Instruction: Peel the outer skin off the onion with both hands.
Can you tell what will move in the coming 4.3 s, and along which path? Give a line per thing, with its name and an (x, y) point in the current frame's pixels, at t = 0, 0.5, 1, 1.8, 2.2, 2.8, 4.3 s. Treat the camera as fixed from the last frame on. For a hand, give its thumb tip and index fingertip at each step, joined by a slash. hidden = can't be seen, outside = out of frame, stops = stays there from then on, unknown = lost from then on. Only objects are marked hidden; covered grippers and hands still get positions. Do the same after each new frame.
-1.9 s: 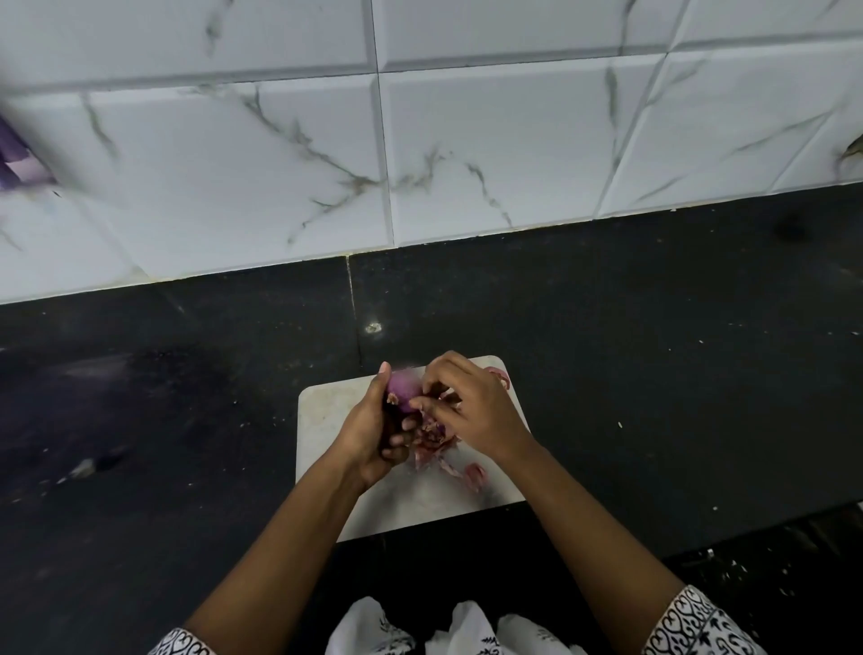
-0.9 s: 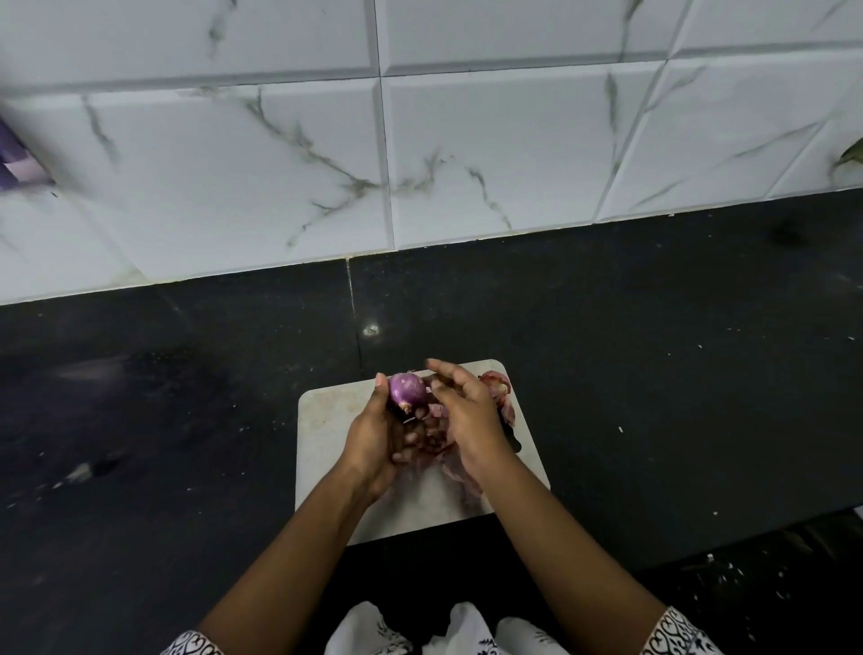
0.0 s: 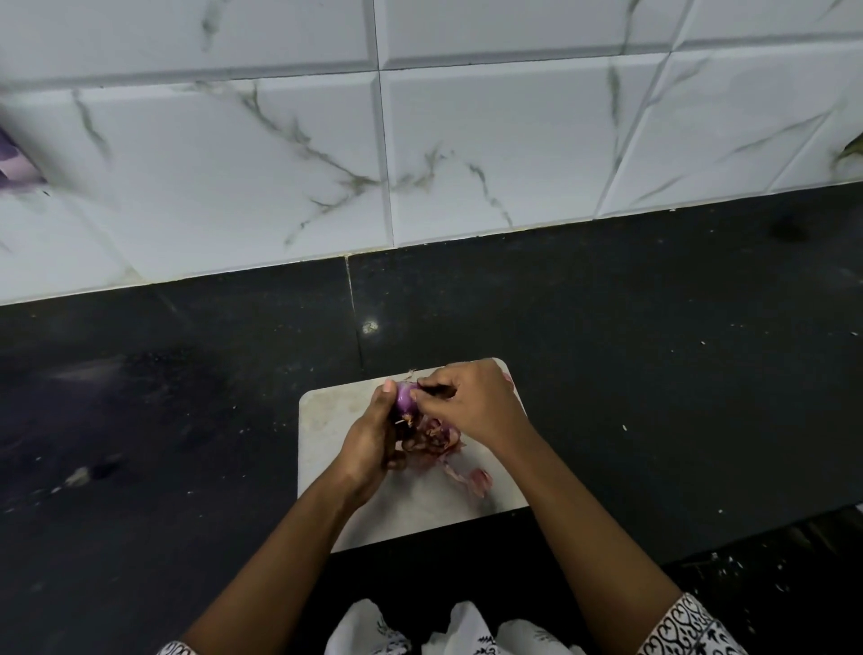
purple onion: (407, 397) (409, 399) (392, 396) (405, 397) (404, 408) (402, 404) (390, 410)
left hand: (388, 379)/(427, 390) (389, 380)/(430, 403) (376, 378)/(411, 409) (391, 382)/(434, 395) (396, 396)/(432, 398) (388, 393)/(421, 399) (381, 399)/(402, 384)
right hand: (410, 392)/(414, 374) (422, 387)/(420, 386) (418, 381)/(420, 359) (399, 392)/(401, 364) (403, 376)/(398, 370) (419, 384)/(421, 367) (432, 396)/(422, 372)

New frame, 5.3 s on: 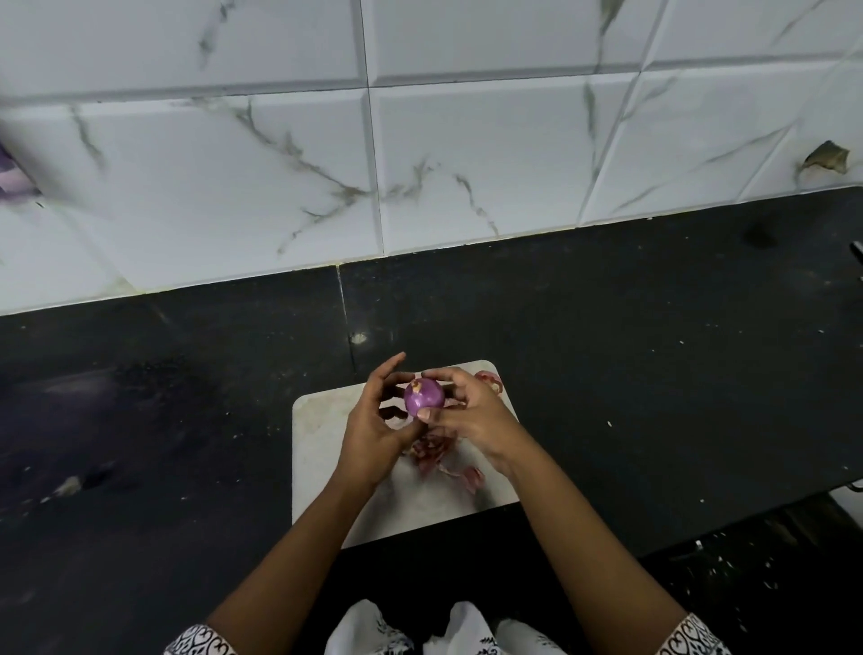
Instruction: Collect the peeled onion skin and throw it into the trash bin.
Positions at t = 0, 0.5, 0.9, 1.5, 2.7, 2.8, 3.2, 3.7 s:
purple onion: (423, 397) (526, 368) (541, 372) stops
pile of onion skins: (431, 448) (431, 448) (431, 448) (440, 432) hidden hidden hidden (356, 415)
left hand: (429, 420)/(405, 356) (383, 395)/(394, 379) (376, 411)/(382, 385) (405, 412)/(417, 398) (391, 398)/(401, 384) (385, 396)/(399, 383) (379, 390)/(397, 384) (323, 380)/(338, 391)
right hand: (417, 415)/(420, 375) (510, 380)/(532, 352) (531, 382)/(554, 354) (436, 408)/(431, 386) (408, 402)/(395, 406) (395, 400)/(385, 398) (390, 377)/(377, 357) (395, 514)/(423, 415)

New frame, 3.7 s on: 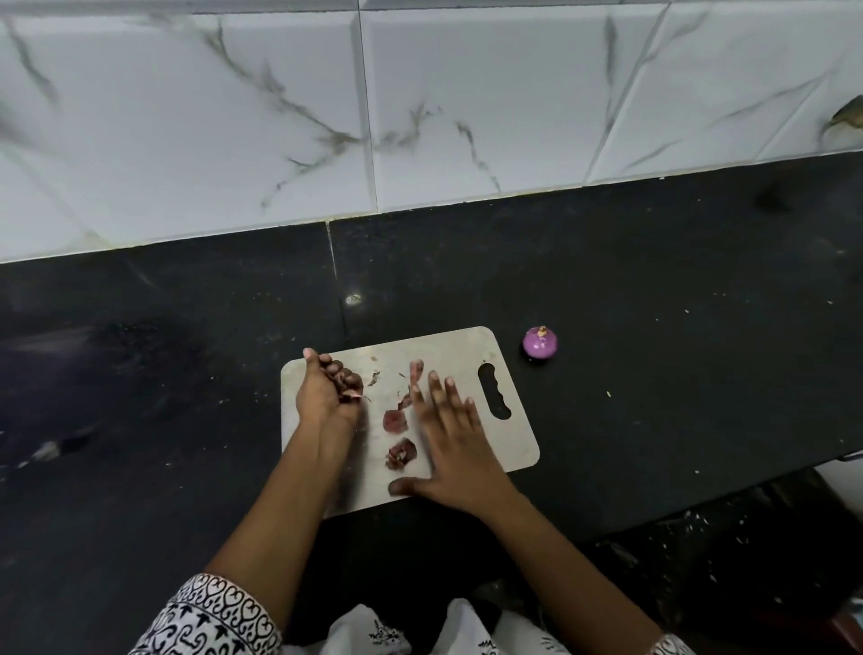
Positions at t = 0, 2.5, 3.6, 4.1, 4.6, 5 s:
pile of onion skins: (345, 386) (386, 405) (410, 393) (673, 463) outside (664, 624)
left hand: (312, 345)/(328, 357) (360, 355)/(373, 371) (367, 340)/(382, 366) (613, 420)/(638, 412) (713, 617)/(733, 623) (634, 576)/(639, 592)
right hand: (388, 483)/(418, 383) (398, 365)/(386, 336) (451, 364)/(448, 356) (638, 431)/(642, 398) (732, 641)/(731, 624) (666, 625)/(641, 610)

